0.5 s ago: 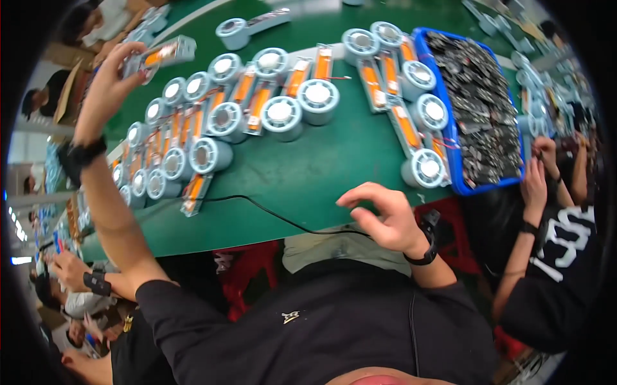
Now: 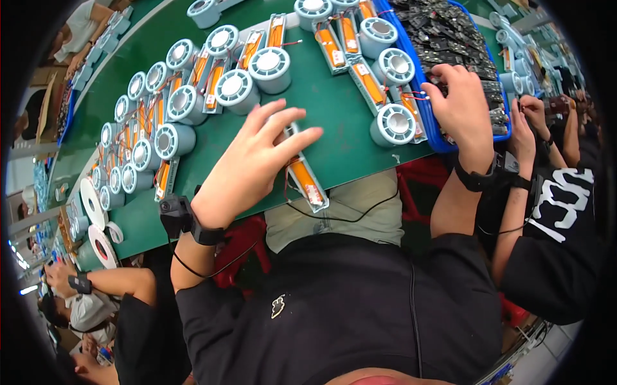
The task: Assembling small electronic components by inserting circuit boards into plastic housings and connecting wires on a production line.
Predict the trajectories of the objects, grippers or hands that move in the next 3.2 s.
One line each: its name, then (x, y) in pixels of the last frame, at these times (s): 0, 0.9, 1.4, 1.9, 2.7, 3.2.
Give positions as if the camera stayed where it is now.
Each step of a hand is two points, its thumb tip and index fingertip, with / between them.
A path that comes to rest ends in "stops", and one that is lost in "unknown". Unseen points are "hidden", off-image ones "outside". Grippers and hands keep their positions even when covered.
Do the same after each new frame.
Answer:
small black circuit board: hidden (273, 203) (234, 197) (278, 195) (275, 175) hidden
left hand: (275, 158)/(306, 138) (302, 230)/(287, 217) (249, 195)/(236, 175) (283, 194)/(278, 159) (271, 181)/(281, 163) (302, 175)/(302, 170)
right hand: (439, 80)/(439, 70) (309, 236)/(299, 236) (322, 195)/(299, 185) (321, 176)/(306, 174) (293, 167)/(287, 163) (307, 168)/(312, 162)

